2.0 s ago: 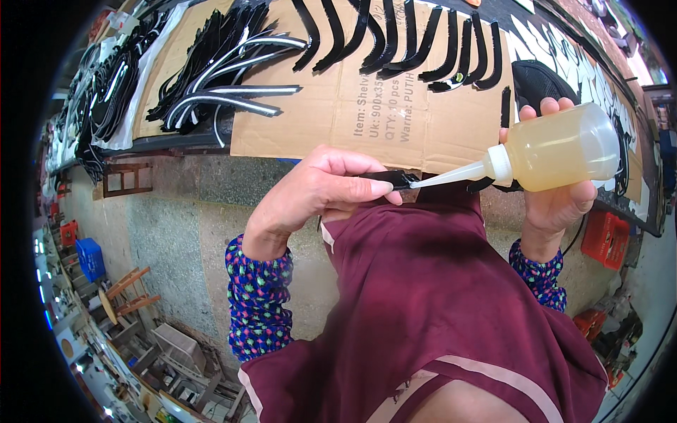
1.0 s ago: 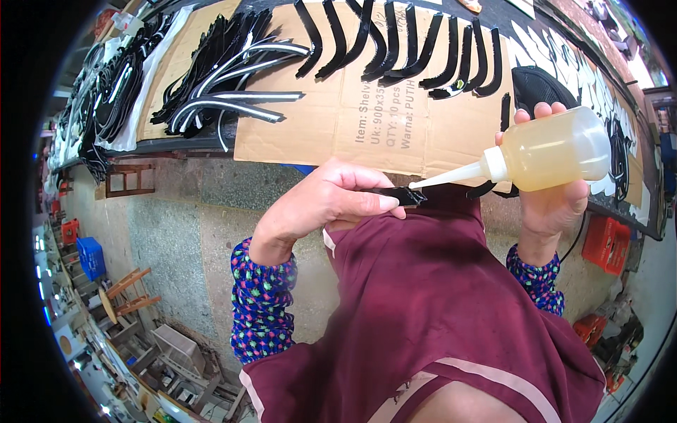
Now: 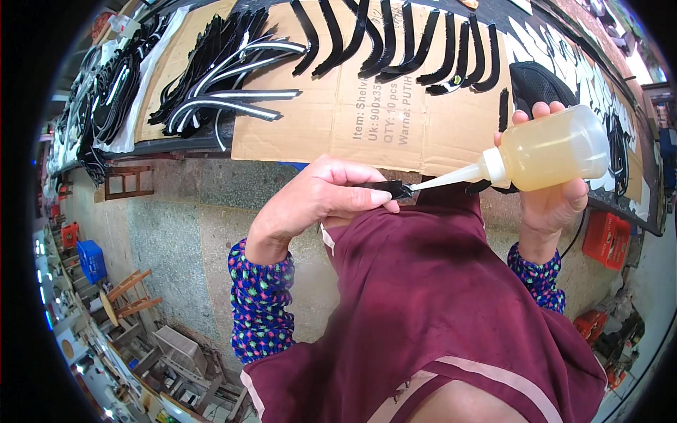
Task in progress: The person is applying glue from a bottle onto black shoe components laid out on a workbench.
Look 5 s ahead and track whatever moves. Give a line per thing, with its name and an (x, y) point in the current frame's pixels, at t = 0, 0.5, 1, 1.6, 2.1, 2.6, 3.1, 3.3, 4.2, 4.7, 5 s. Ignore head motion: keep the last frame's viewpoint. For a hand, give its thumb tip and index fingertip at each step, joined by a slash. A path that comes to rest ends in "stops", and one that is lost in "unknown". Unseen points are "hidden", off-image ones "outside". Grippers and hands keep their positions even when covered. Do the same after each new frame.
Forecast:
glue squeeze bottle: (547, 150) (546, 155) (543, 150) (546, 154) (539, 153) (589, 161) (605, 174) (605, 171) (573, 143) (550, 133) (530, 126)
curved black shoe strip: (383, 189) (383, 182) (385, 185) (387, 184) (382, 189) (380, 133) (498, 97) (499, 101) (461, 133) stops
curved black shoe strip: (220, 104) (220, 104) (220, 104) (220, 104) (220, 104) (220, 104) (220, 104) (220, 104) (214, 108) (246, 117) (222, 108)
left hand: (386, 197)/(392, 206) (384, 189)/(392, 198) (386, 193)/(394, 203) (384, 192)/(392, 202) (386, 194)/(391, 206) (380, 115)/(395, 112) (487, 108)/(484, 101) (480, 114)/(479, 90) (250, 124)/(251, 108) (231, 98)/(238, 103) (201, 93)/(217, 96)
right hand: (581, 183)/(549, 100) (577, 186)/(549, 107) (578, 183)/(547, 104) (580, 188)/(549, 106) (573, 185)/(541, 104) (616, 192)/(595, 129) (625, 206)/(613, 152) (624, 201)/(609, 147) (605, 169)/(580, 116) unknown

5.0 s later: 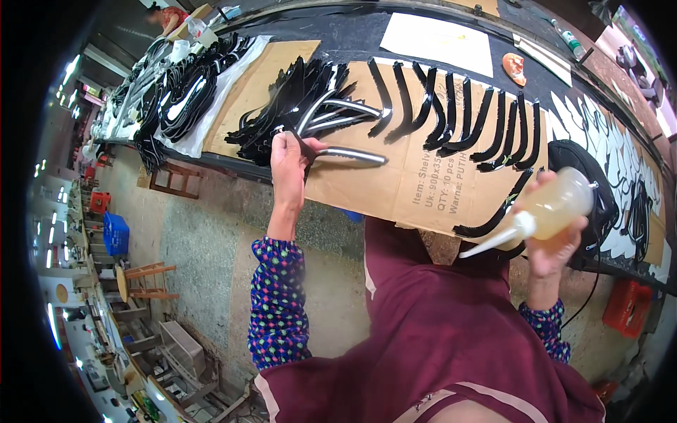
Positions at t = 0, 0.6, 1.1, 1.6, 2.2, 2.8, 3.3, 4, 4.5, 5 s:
glue squeeze bottle: (553, 206) (316, 118) (305, 102) (311, 104) (530, 190) (548, 219) (547, 221) (547, 217) (542, 218) (542, 220)
curved black shoe strip: (306, 151) (279, 151) (262, 151) (261, 220) (386, 235) (414, 258) (419, 253) (423, 260) stops
left hand: (290, 133)/(302, 139) (283, 139)/(280, 139) (258, 145)/(254, 146) (257, 221)/(268, 212) (383, 240)/(391, 233) (409, 261)/(411, 255) (412, 254)/(414, 253) (415, 260)/(418, 259) stops
right hand: (582, 224)/(554, 172) (329, 105)/(310, 101) (317, 90)/(304, 88) (326, 87)/(309, 88) (561, 212)/(535, 139) (569, 247)/(554, 169) (567, 250)/(556, 173) (570, 245)/(553, 167) (564, 246)/(548, 168) (563, 246)/(550, 170)

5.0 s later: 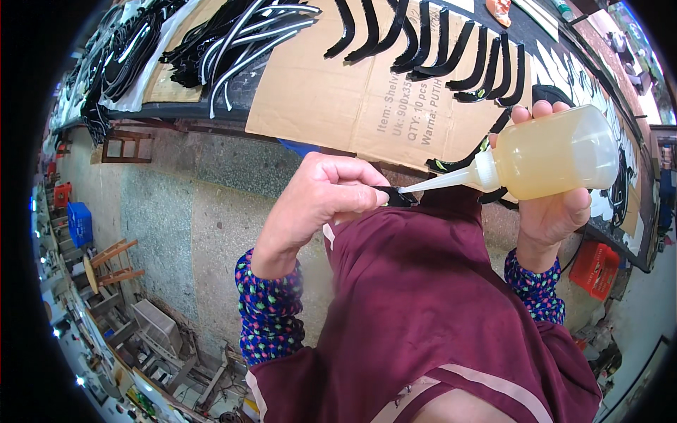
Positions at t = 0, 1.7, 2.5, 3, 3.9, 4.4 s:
glue squeeze bottle: (550, 154) (543, 164) (547, 157) (543, 157) (544, 165) (543, 172)
left hand: (379, 197)/(382, 195) (375, 189)/(379, 187) (384, 211)/(388, 207) unknown
right hand: (582, 189)/(555, 101) (569, 196)/(545, 112) (585, 189)/(546, 107) (576, 188)/(541, 105) (580, 197)/(546, 111) (576, 204)/(544, 119)

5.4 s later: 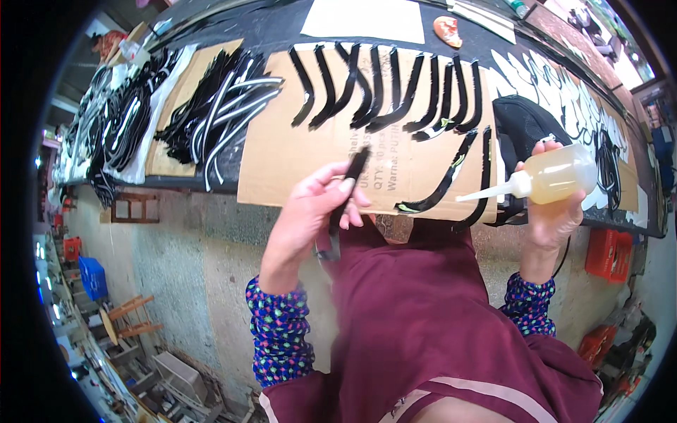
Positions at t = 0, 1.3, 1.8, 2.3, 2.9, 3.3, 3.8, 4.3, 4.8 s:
glue squeeze bottle: (555, 176) (550, 150) (527, 141) (519, 143) (517, 149) (503, 150) (505, 165) (494, 168) (498, 172)
curved black shoe strip: (344, 196) (395, 170) stops
curved black shoe strip: (216, 103) (216, 103) (219, 120) (197, 134) (184, 201) (301, 230) (329, 232) stops
left hand: (348, 181)/(360, 170) (221, 131)/(206, 119) (211, 137)/(205, 126) (184, 124)/(194, 115) (185, 198)/(182, 196) (291, 209)/(306, 197) (330, 235)/(337, 236) (333, 240)/(340, 235) (333, 240)/(342, 232)
right hand: (582, 194)/(561, 144) (571, 171)/(547, 125) (557, 153)/(527, 111) (551, 154)/(522, 114) (551, 161)/(518, 118) (545, 171)/(501, 110) (544, 196)/(505, 108) (528, 200)/(494, 108) (530, 200)/(497, 116)

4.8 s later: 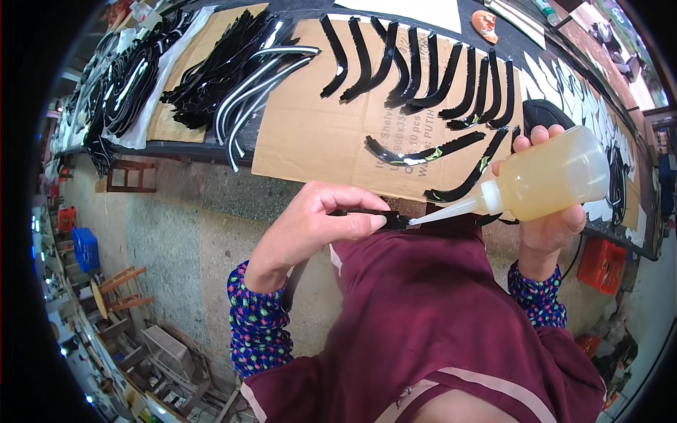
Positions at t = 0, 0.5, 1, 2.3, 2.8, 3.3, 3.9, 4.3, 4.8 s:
right hand: (578, 208)/(549, 122) (589, 204)/(550, 116) (577, 200)/(543, 115) (570, 201)/(541, 117) (569, 203)/(539, 119) (566, 204)/(537, 120) (566, 205)/(534, 123) (570, 205)/(536, 125) (571, 209)/(535, 130)

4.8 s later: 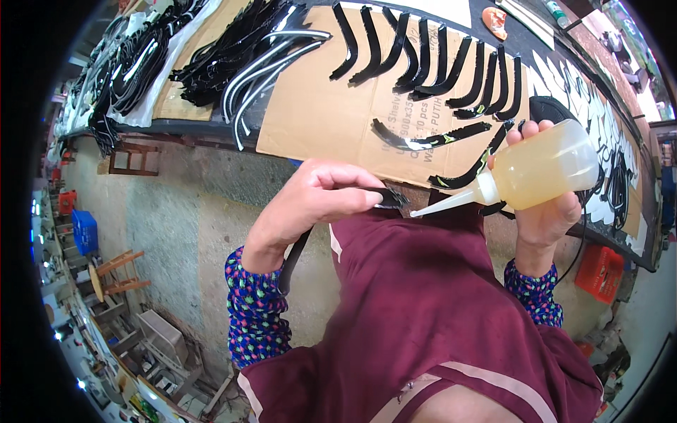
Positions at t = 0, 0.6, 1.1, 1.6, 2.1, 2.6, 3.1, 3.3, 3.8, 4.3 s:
glue squeeze bottle: (541, 166) (584, 179) (579, 173) (569, 156) (570, 160) (566, 159) (572, 168) stops
curved black shoe strip: (365, 192) (394, 109) (380, 119) stops
curved black shoe strip: (278, 34) (278, 34) (278, 34) (283, 36) outside (386, 173) (410, 187) (407, 188) (410, 191) (408, 184)
left hand: (371, 196)/(379, 192) (407, 107)/(415, 104) (401, 102)/(407, 81) (284, 37)/(287, 30) outside (386, 167)/(393, 178) (427, 193)/(424, 198) (421, 195)/(420, 195) (421, 200)/(418, 200) (419, 193)/(417, 194)
right hand: (575, 196)/(541, 119) (606, 206)/(591, 151) (602, 195)/(585, 148) (596, 177)/(570, 131) (598, 184)/(572, 133) (600, 186)/(566, 124) (605, 199)/(573, 128) (600, 200)/(571, 128) (592, 198)/(566, 125) (597, 200)/(570, 129)

